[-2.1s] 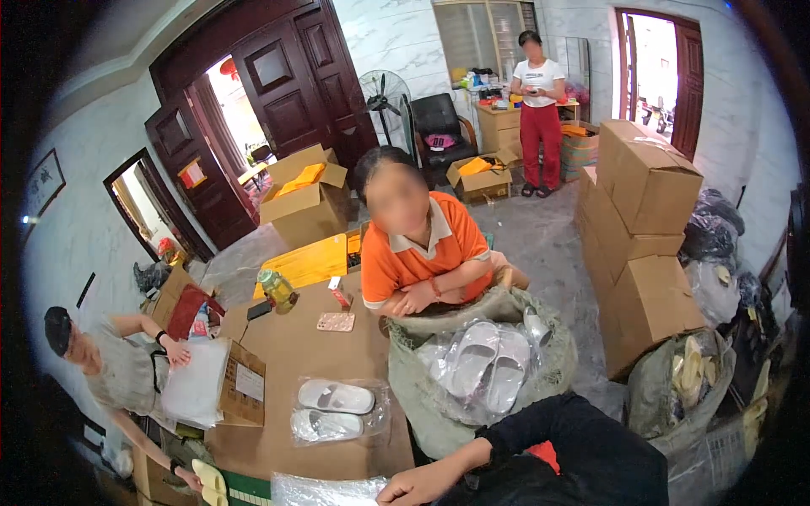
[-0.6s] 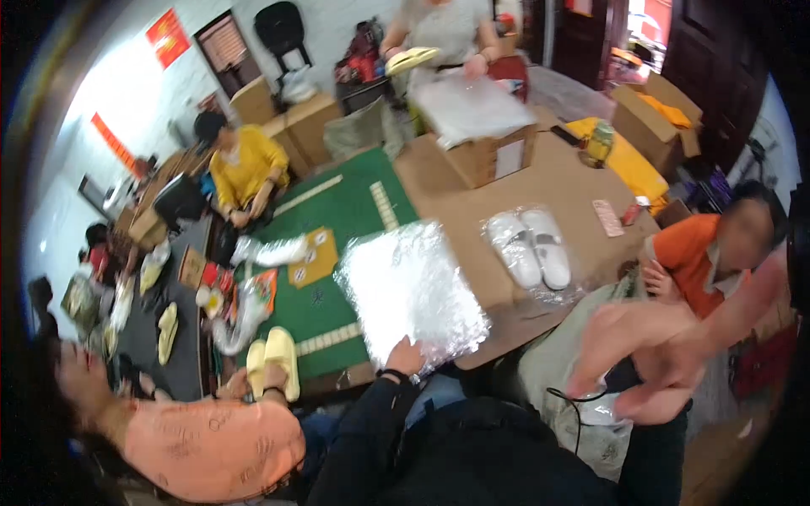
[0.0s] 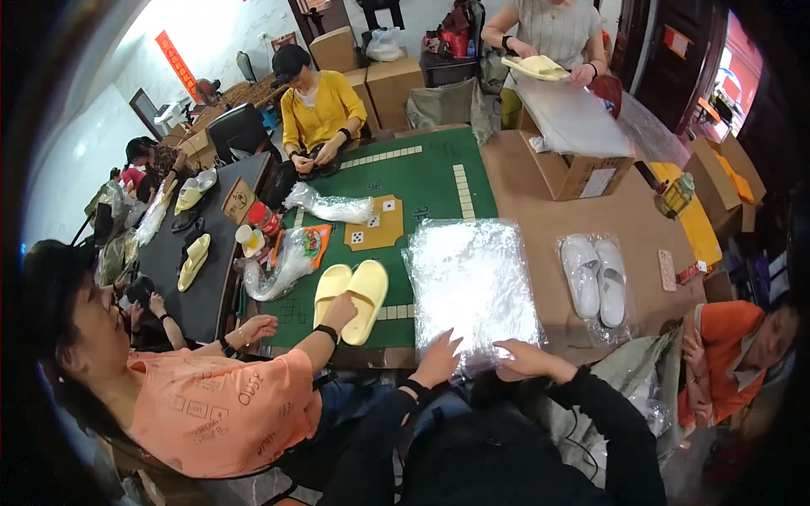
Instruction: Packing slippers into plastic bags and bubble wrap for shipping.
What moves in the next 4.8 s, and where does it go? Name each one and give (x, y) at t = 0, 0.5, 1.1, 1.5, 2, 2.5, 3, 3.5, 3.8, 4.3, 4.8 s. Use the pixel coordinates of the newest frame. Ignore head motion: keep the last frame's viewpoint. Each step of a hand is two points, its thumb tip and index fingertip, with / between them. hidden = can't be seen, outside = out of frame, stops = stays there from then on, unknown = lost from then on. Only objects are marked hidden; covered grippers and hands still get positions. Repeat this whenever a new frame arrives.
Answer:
pair of yellow slippers: (351, 301) (364, 281) (363, 275) (381, 237) (530, 276) (587, 280) (559, 283) (512, 287) (526, 272) (549, 323) (598, 333)
left hand: (457, 357)/(460, 339) (402, 325)/(386, 307) (375, 309)/(369, 302) (382, 294)/(372, 285) (479, 326)/(465, 307) (459, 356)/(460, 339) (455, 380)/(458, 367) (463, 376)/(470, 365) (457, 371)/(461, 357) (464, 337)/(469, 327) (456, 330)/(458, 322)
right hand: (498, 365)/(491, 346) (469, 375)/(459, 349) (443, 362)/(446, 338) (439, 361)/(440, 335) (522, 327)/(518, 321) (524, 332)/(527, 318) (494, 334)/(493, 319) (496, 325)/(501, 310) (490, 321)/(494, 317) (498, 352)/(496, 345) (520, 366)/(510, 362)

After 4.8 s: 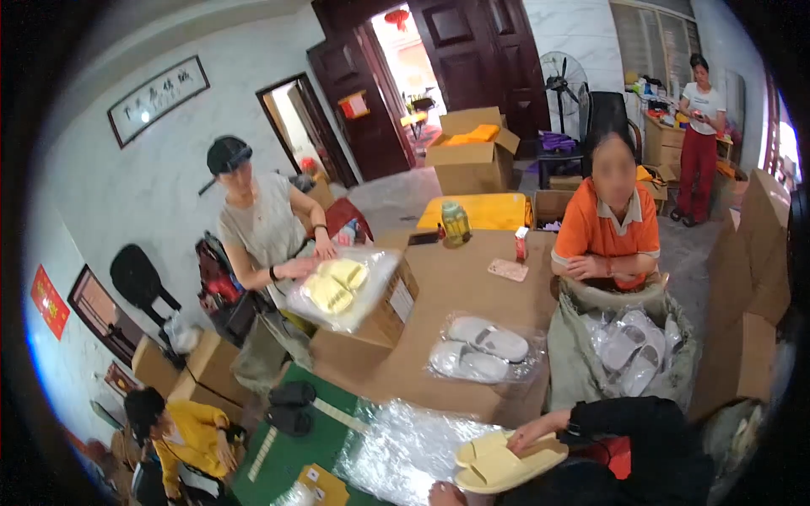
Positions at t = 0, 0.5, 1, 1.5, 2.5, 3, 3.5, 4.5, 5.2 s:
pair of yellow slippers: (509, 460) (534, 444) (519, 458) (510, 465) (496, 446) (464, 420) (461, 452) (482, 427) (439, 298)
clear plastic bag: hidden (417, 450) (410, 452) (414, 448) (443, 434) (454, 415) (464, 445) (484, 418) (444, 298)
left hand: (454, 484)/(448, 478) (470, 477)/(455, 467) (457, 479)/(446, 471) (448, 482)/(438, 475) (474, 460)/(468, 450) (512, 448)/(508, 436) (479, 441)/(476, 434) (436, 474)/(426, 469) (474, 483)/(467, 479)
right hand: (516, 454)/(508, 458) (536, 435)/(533, 441) (525, 451)/(519, 455) (515, 464)/(506, 466) (500, 460)/(490, 452) (475, 444)/(467, 434) (484, 445)/(469, 437) (496, 408)/(487, 401) (455, 291)/(456, 288)

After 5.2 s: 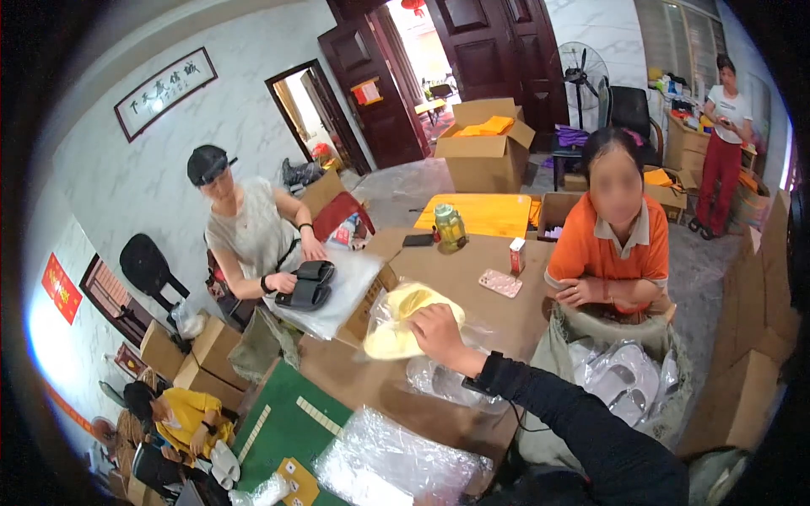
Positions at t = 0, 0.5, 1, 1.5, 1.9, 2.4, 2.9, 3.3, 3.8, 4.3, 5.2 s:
pair of yellow slippers: (408, 321) (422, 343) (433, 335) stops
clear plastic bag: (413, 321) (421, 336) (437, 337) stops
left hand: (441, 498)/(435, 493) (445, 500)/(443, 494) (448, 501)/(441, 493) (449, 505)/(439, 495) outside/(441, 500) outside/(437, 500) outside/(441, 500) outside/(444, 496) outside/(442, 494) outside/(440, 501) outside/(443, 505)
right hand: (409, 326)/(411, 323) (421, 302)/(425, 303) (432, 412)/(426, 402) (461, 503)/(447, 494) (457, 503)/(446, 495) (464, 505)/(463, 497) (463, 503)/(452, 493) outside/(445, 502) (465, 490)/(452, 486) (485, 486)/(479, 481) (485, 489)/(466, 482)

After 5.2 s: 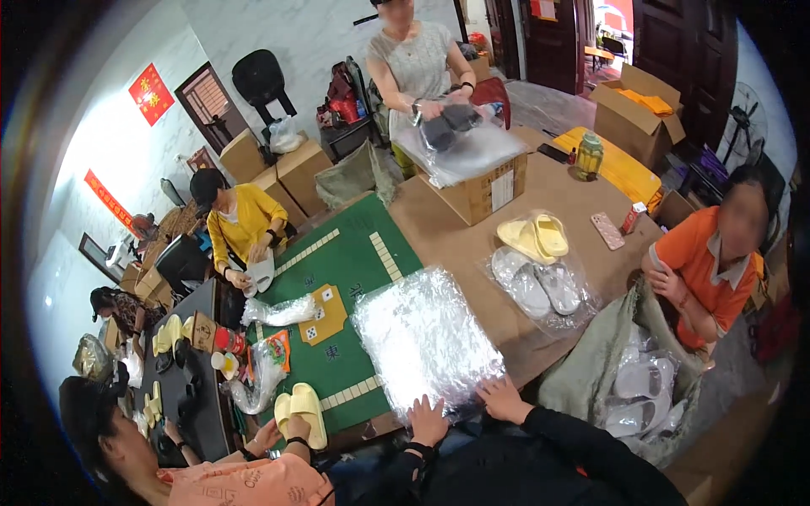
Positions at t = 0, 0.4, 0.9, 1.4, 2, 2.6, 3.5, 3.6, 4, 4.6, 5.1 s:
pair of yellow slippers: (300, 415) (300, 415) (350, 363) (354, 369) (323, 358) (440, 352) (448, 361) (447, 360) (443, 361) (442, 362) (452, 351)
left hand: (445, 419)/(441, 400) (430, 406)/(420, 386) (390, 394)/(375, 378) (369, 379)/(358, 369) (340, 377)/(325, 368) (437, 370)/(426, 354) (451, 381)/(436, 367) (452, 379)/(436, 364) (451, 379)/(436, 365) (452, 381)/(436, 368) (450, 381)/(447, 372)
right hand: (488, 406)/(478, 389) (465, 414)/(449, 395) (446, 412)/(431, 394) (438, 409)/(423, 394) (435, 413)/(426, 399) (487, 364)/(483, 354) (478, 380)/(481, 365) (479, 379)/(483, 363) (477, 374)/(481, 361) (479, 373)/(484, 360) (480, 369)/(486, 351)

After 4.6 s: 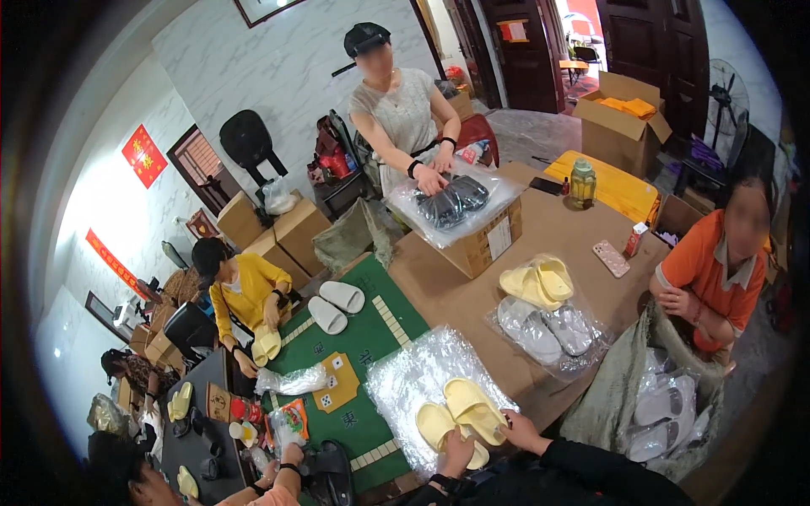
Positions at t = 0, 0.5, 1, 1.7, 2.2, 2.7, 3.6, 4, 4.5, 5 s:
pair of yellow slippers: (461, 421) (468, 409) (467, 409) (484, 403) (484, 403) (477, 402) (489, 420) (494, 445) (536, 445) (536, 452)
clear plastic bag: hidden hidden hidden hidden hidden hidden (428, 388) (437, 391) (438, 395) (444, 398)
left hand: (473, 436)/(456, 426) (471, 436)/(467, 427) (462, 459)/(459, 451) (467, 466)/(469, 454) (463, 451)/(460, 438) (476, 473)/(474, 456) (465, 472)/(459, 448) (466, 468)/(466, 445) (467, 459)/(466, 454) (473, 432)/(469, 431)
right hand: (499, 426)/(503, 412) (499, 422)/(504, 404) (499, 424)/(505, 407) (478, 423)/(480, 409) (455, 422)/(455, 415) (480, 432)/(476, 421) (487, 440)/(489, 425) (499, 453)/(494, 444) (550, 448)/(537, 445) (552, 452)/(536, 451)

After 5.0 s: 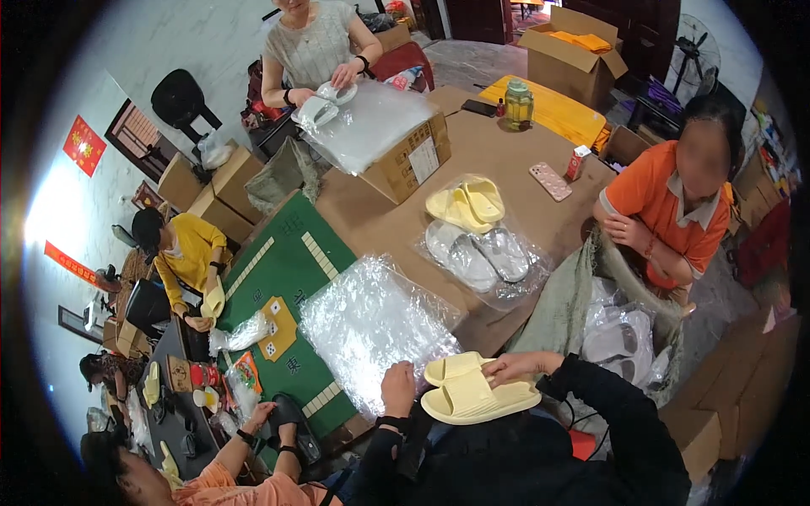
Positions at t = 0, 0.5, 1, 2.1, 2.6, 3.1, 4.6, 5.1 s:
pair of yellow slippers: (477, 388) (462, 356) (439, 331) (417, 341) (429, 326) (438, 187) (421, 222) (421, 222)
clear plastic bag: (377, 331) (377, 326) (407, 321) (386, 336) (418, 324) (438, 190) (427, 224) (427, 224)
left hand: (411, 367)/(408, 366) (404, 368)/(400, 354) (444, 376)/(447, 364) (406, 345)/(401, 329) (417, 383)/(412, 367) (422, 388)/(411, 371) (412, 373)/(386, 358) (355, 369)/(348, 357)
right hand: (494, 389)/(478, 387) (467, 372)/(466, 361) (434, 361)/(432, 345) (437, 359)/(435, 350) (418, 275)/(422, 274) (437, 233)/(442, 229) unknown

